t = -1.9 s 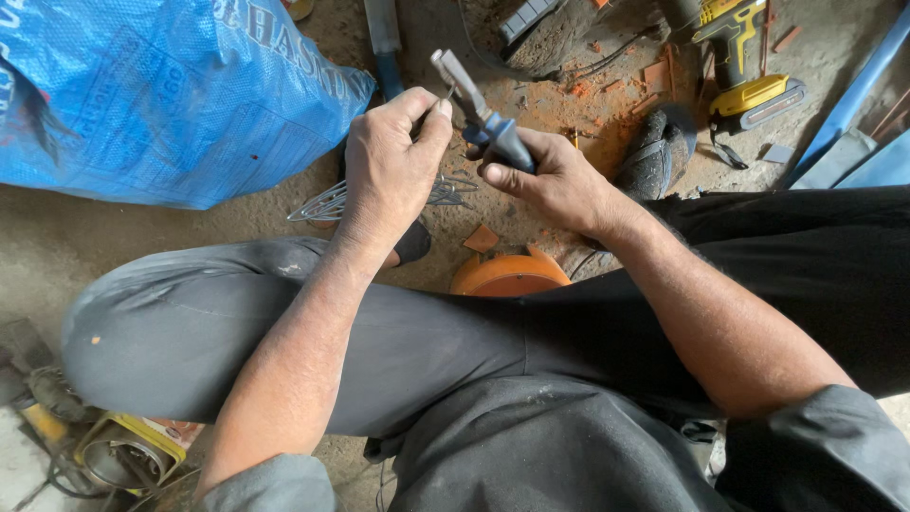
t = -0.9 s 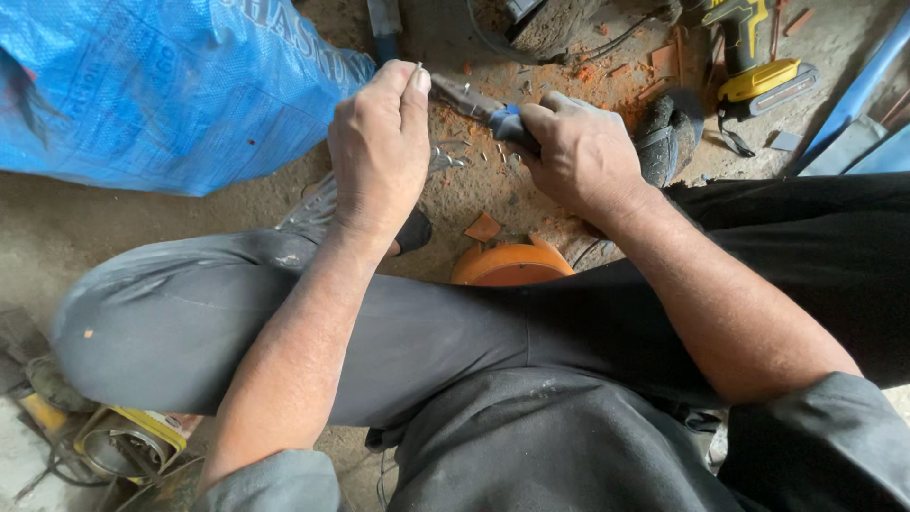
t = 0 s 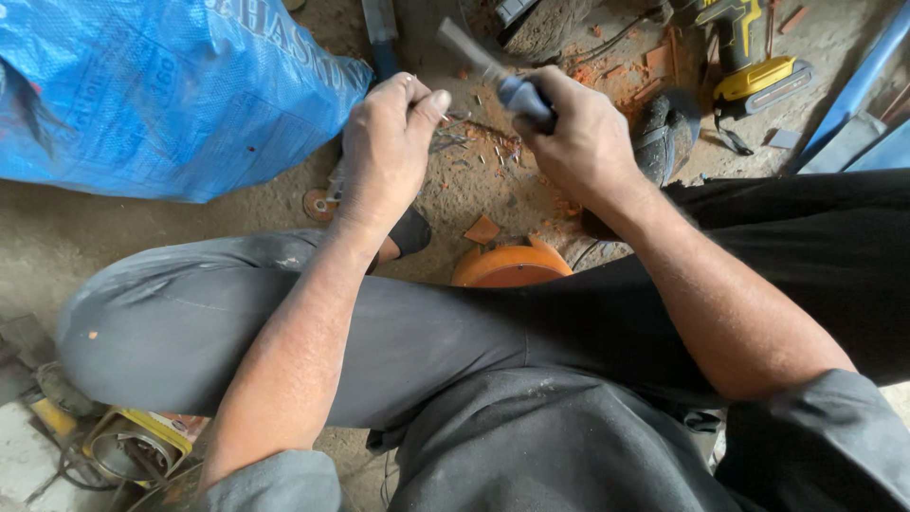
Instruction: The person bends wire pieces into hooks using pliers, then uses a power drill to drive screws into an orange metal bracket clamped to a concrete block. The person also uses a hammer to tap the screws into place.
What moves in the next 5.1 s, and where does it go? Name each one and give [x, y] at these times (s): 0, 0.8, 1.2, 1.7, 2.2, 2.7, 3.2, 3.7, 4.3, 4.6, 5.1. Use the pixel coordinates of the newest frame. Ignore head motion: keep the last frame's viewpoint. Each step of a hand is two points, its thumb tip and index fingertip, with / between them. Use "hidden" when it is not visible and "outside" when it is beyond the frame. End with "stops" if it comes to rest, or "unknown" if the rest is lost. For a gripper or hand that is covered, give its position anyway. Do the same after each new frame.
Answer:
blue-handled pliers: [512, 88] [566, 60] [580, 62] [587, 68] [587, 67] [579, 68] [518, 93] [490, 113] [482, 119] [496, 111] [500, 116]
bundle of metal wires: [341, 171] [467, 173] [493, 153] [488, 176] [487, 176] [469, 186] [337, 181] [337, 179] [335, 171] [331, 205] [332, 188]
left hand: [446, 97]/[426, 118] [454, 116]/[472, 113] [487, 126]/[496, 123] [498, 125]/[498, 138] [499, 126]/[501, 139] [491, 124]/[495, 138] [434, 92]/[437, 105] [435, 90]/[436, 103] [440, 96]/[437, 111] [429, 96]/[431, 110] [441, 109]/[438, 107]
right hand: [523, 125]/[533, 94] [515, 124]/[523, 98] [516, 116]/[528, 84] [519, 114]/[536, 77] [517, 115]/[534, 84] [516, 118]/[530, 90] [502, 124]/[511, 125] [481, 162]/[479, 147] [476, 163]/[500, 159] [488, 141]/[505, 144] [511, 130]/[521, 116]

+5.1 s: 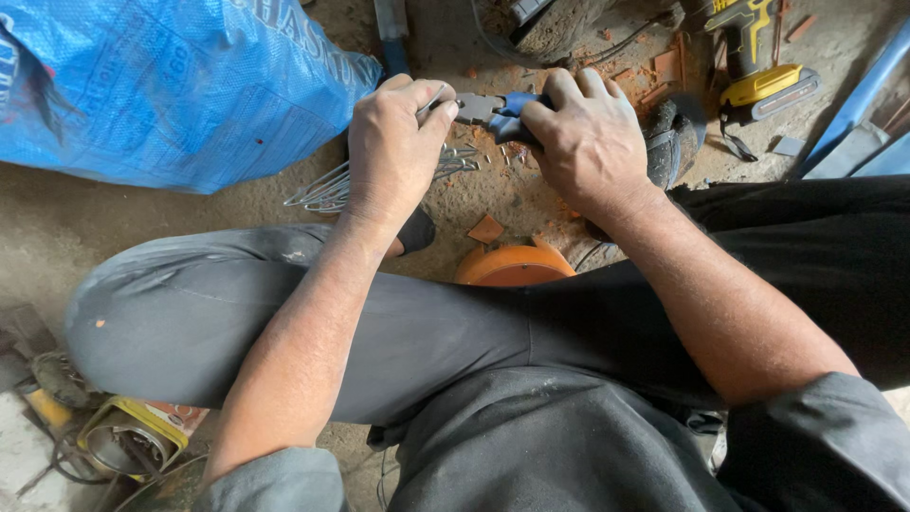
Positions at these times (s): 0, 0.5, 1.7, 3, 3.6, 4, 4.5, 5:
blue-handled pliers: [509, 117] [517, 103] [577, 67] [600, 68] [596, 69] [554, 92] [530, 86] [483, 124]
bundle of metal wires: [341, 185] [436, 141] [465, 188] [396, 175] [389, 178] [341, 186] [333, 178] [330, 166]
left hand: [452, 108]/[448, 106] [440, 95]/[439, 99] [464, 129]/[488, 122] [511, 131]/[508, 138] [508, 129]/[509, 139] [445, 98]/[447, 111] [439, 96]/[435, 108] [438, 93]/[437, 105]
right hand: [520, 131]/[531, 117] [531, 127]/[549, 93] [519, 126]/[531, 111] [532, 114]/[546, 93] [528, 114]/[540, 95] [515, 141]/[528, 126] [516, 133]/[532, 110] [478, 173]/[486, 163]

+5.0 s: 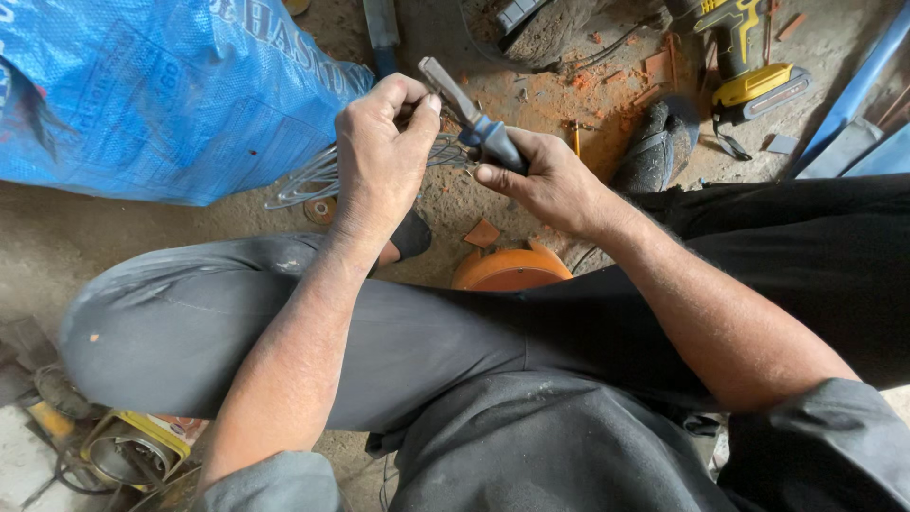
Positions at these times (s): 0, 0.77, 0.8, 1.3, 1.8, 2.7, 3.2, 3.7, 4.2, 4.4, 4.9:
blue-handled pliers: [479, 128] [487, 128] [489, 127] [514, 106] [512, 120] [531, 183] [531, 211] [535, 226] [543, 234] [546, 209] [553, 194]
bundle of metal wires: [327, 171] [331, 162] [331, 162] [324, 163] [325, 179] [414, 155] [408, 149] [369, 121] [370, 110] [361, 59] [411, 117]
left hand: [434, 98]/[434, 110] [445, 101]/[437, 109] [444, 102]/[437, 110] [430, 95]/[433, 97] [411, 83]/[416, 86] [405, 105]/[405, 104] [395, 102]/[398, 105] [330, 84]/[331, 82] [314, 47]/[323, 49] outside [403, 24]/[415, 32]
right hand: [475, 176]/[483, 167] [476, 167]/[500, 165] [477, 165]/[500, 163] [502, 139]/[528, 135] [510, 153]/[533, 133] [551, 188]/[550, 183] [558, 206]/[554, 208] [554, 232]/[552, 226] [556, 242]/[554, 234] [560, 227]/[559, 223] [564, 217]/[563, 209]

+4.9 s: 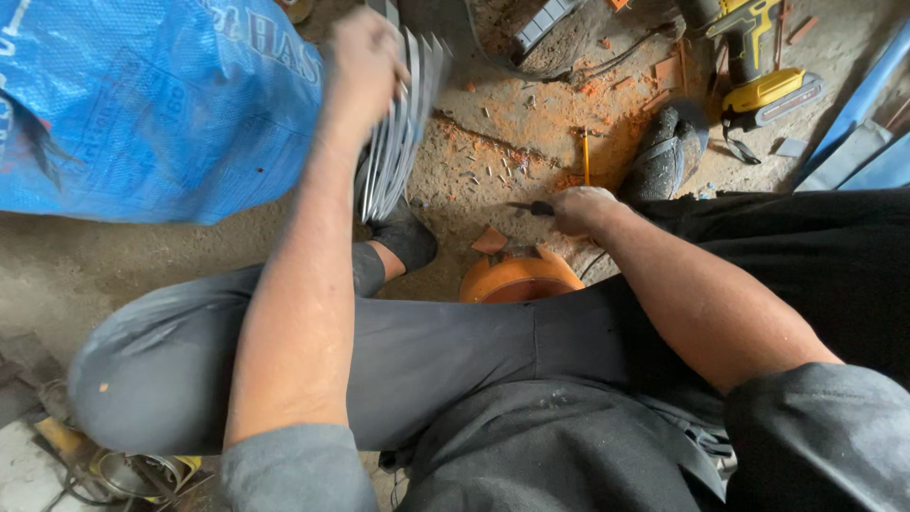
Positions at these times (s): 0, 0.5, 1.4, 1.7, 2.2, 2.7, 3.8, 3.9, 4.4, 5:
bundle of metal wires: [395, 131] [428, 258] [456, 262] stops
orange bracket with spring clamps: [569, 7] [569, 7] [569, 7] [569, 7] [569, 7] outside [459, 106] [455, 100] [455, 112] [474, 111]
yellow cordless drill: [746, 30] [746, 30] [746, 30] [746, 30] [746, 30] [746, 30] [746, 30] [746, 30] [741, 34] outside
left hand: [384, 34]/[397, 43] [434, 213]/[432, 215] [461, 127]/[442, 114] [453, 63]/[444, 56] [463, 87]/[447, 71] [465, 86]/[449, 57] [490, 161]/[443, 67] [491, 159]/[443, 65] [486, 156]/[450, 59] [518, 156]/[473, 64]
right hand: [556, 222]/[555, 214] [560, 216]/[556, 212] [538, 207]/[539, 204] [544, 171]/[546, 163] [621, 43]/[606, 38] [625, 5]/outside [781, 1]/outside [774, 42]/[807, 24] [710, 86]/[769, 28] outside

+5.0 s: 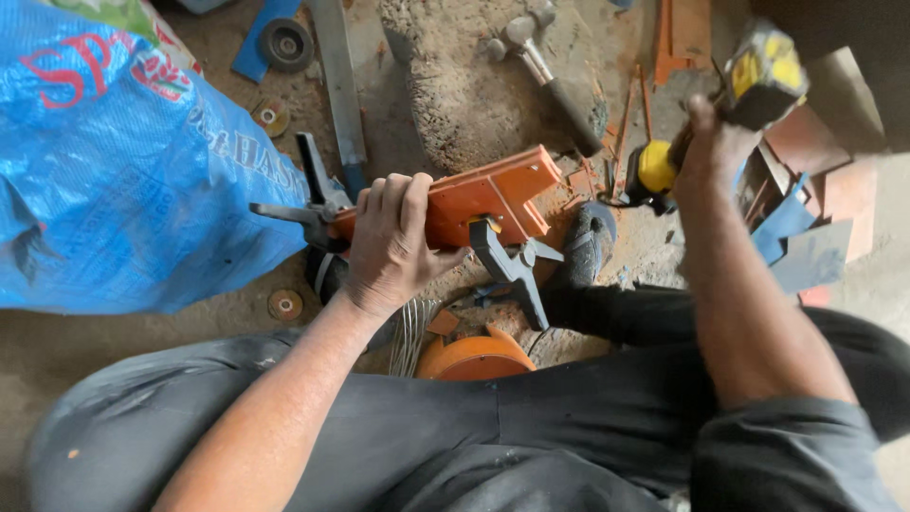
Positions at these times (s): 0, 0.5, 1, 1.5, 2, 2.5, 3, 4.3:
orange bracket with spring clamps: [431, 210] [462, 251] [478, 243] [462, 227] [405, 235] [393, 236] [379, 243] [345, 255]
yellow cordless drill: [732, 107] [791, 199] [805, 201] [796, 229] [628, 258] [568, 250] [534, 249] [480, 264]
left hand: [470, 246]/[431, 178] [484, 273]/[447, 200] [507, 282]/[443, 196] [485, 247]/[418, 168] [420, 219]/[389, 204] [421, 219]/[390, 208] [426, 222]/[392, 210] [427, 208]/[393, 192]
right hand: [693, 99]/[733, 85] [696, 161]/[710, 133] [686, 172]/[696, 145] [690, 206]/[701, 173] [593, 270]/[603, 238] [566, 282]/[570, 253] [558, 281]/[558, 253] [544, 266]/[547, 244]

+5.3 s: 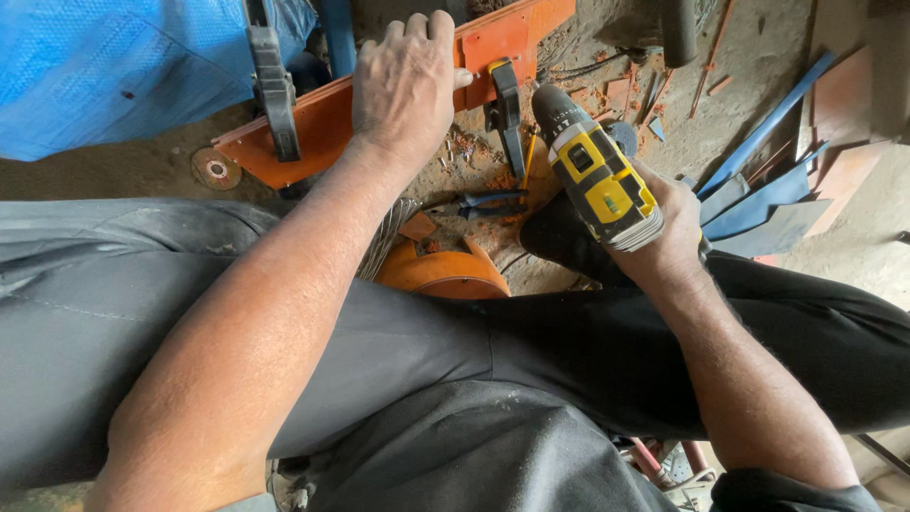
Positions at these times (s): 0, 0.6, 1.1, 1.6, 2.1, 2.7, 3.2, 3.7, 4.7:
orange bracket with spring clamps: [384, 102] [385, 103] [385, 105] [383, 105] [375, 112] [379, 109] [373, 118] [369, 122] [365, 116]
yellow cordless drill: [600, 182] [591, 190] [586, 191] [579, 169] [628, 191] [681, 181] [662, 181] [648, 175] [613, 174]
left hand: [470, 68]/[433, 38] [468, 74]/[430, 39] [468, 75]/[431, 38] [469, 75]/[430, 41] [459, 84]/[423, 55] [457, 112]/[426, 78] [460, 119]/[428, 85] [459, 118]/[426, 86] [454, 113]/[425, 83]
right hand: [590, 199]/[601, 167] [582, 202]/[597, 186] [582, 199]/[595, 190] [575, 183]/[588, 166] [603, 215]/[611, 199] [635, 205]/[654, 172] [619, 210]/[635, 180] [611, 201]/[622, 175] [600, 193]/[613, 174]

